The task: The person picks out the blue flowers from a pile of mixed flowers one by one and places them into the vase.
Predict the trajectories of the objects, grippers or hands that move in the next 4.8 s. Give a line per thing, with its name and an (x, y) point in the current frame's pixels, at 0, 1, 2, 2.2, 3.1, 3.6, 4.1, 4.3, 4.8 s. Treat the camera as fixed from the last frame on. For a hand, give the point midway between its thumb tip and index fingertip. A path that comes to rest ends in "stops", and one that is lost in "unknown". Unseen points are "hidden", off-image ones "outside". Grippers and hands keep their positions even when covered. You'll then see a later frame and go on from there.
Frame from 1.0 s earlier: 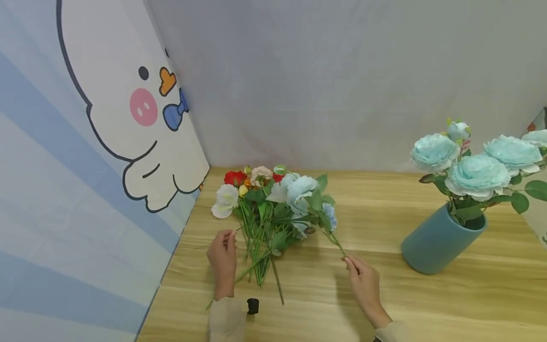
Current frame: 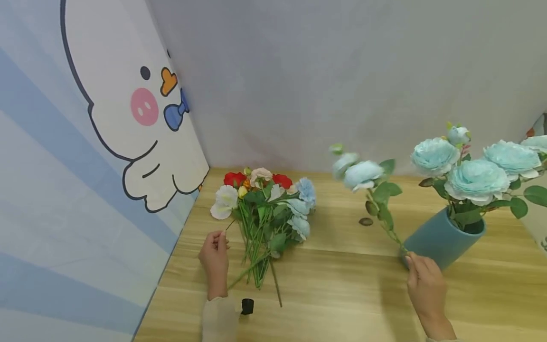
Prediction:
light blue peony stem: (373, 188) (353, 165) (339, 165) (349, 163) (338, 178) (386, 181) (404, 183) stops
left hand: (224, 227) (271, 234) (323, 245) (322, 243) (333, 250) (349, 256) (352, 255) (350, 255) (320, 249)
right hand: (392, 247) (337, 232) (318, 230) (323, 229) (359, 236) (355, 237) (354, 239) (352, 238) (359, 235)

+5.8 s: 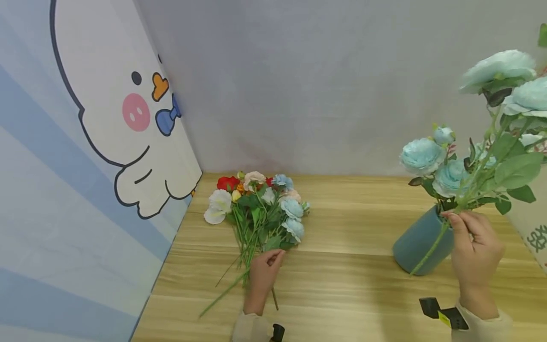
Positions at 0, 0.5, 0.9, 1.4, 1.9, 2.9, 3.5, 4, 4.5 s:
light blue peony stem: (508, 133) (532, 188) (515, 213) (519, 209) (529, 187) (523, 176) (528, 195) stops
right hand: (434, 210) (478, 201) (510, 193) (514, 186) (491, 193) (460, 204) (474, 208) (461, 215) (452, 217)

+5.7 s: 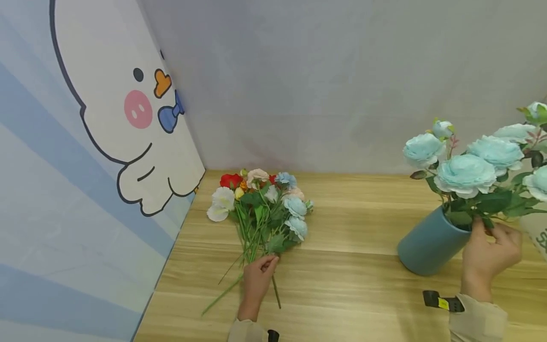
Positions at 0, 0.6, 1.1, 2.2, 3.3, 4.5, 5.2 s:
light blue peony stem: (285, 228) (285, 228) (285, 228) (285, 228) (285, 228) (284, 230) (291, 219)
left hand: (276, 253) (260, 251) (245, 251) (243, 253) (250, 260) (249, 259) (253, 251)
right hand: (464, 215) (478, 224) (483, 241) (435, 271) (407, 271) stops

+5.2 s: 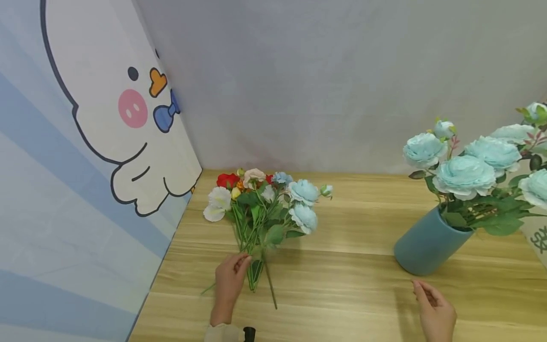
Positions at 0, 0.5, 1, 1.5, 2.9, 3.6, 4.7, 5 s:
light blue peony stem: (287, 219) (282, 208) (264, 193) (286, 186) (305, 176) (308, 180) (336, 185) (355, 172)
left hand: (249, 252) (251, 243) (254, 238) (271, 234) (311, 232) (316, 235) (309, 242) (305, 247)
right hand: (403, 273) (401, 270) (395, 264) (397, 264) (334, 241) (318, 241) (320, 236) (329, 226)

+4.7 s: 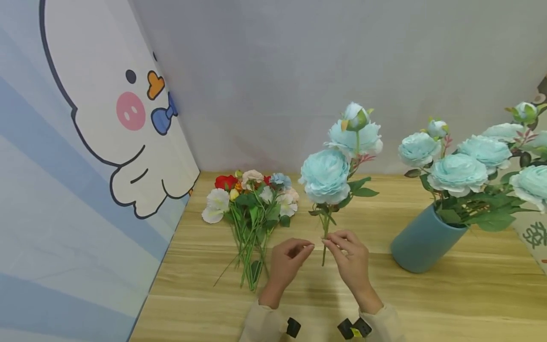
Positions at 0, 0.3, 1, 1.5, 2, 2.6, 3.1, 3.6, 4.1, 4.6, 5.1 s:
light blue peony stem: (333, 184) (352, 171) (413, 141) (459, 135) (505, 126) (523, 167) (527, 169) (526, 169) (519, 155) (522, 176) (508, 162)
left hand: (308, 241) (304, 246) (296, 247) (296, 247) (296, 247) (293, 247) stops
right hand: (318, 235) (328, 226) (360, 208) (379, 203) (407, 194) (457, 194) (477, 192) (475, 196) (458, 204) (461, 209) (454, 213)

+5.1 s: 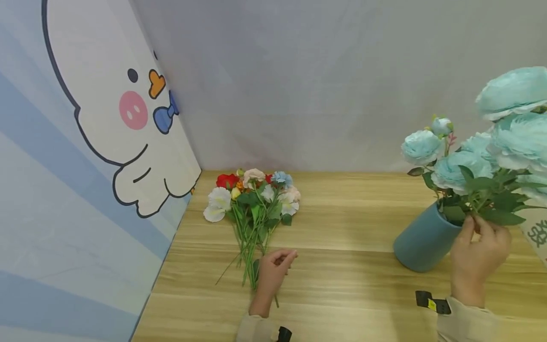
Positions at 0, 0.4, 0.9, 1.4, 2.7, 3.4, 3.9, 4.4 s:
light blue peony stem: (514, 160) (495, 180) (501, 186) hidden (492, 184) stops
left hand: (292, 249) (292, 248) (291, 249) (291, 250) (237, 241) (253, 219) (259, 220) (263, 224)
right hand: (458, 212) (460, 213) (462, 222) unknown

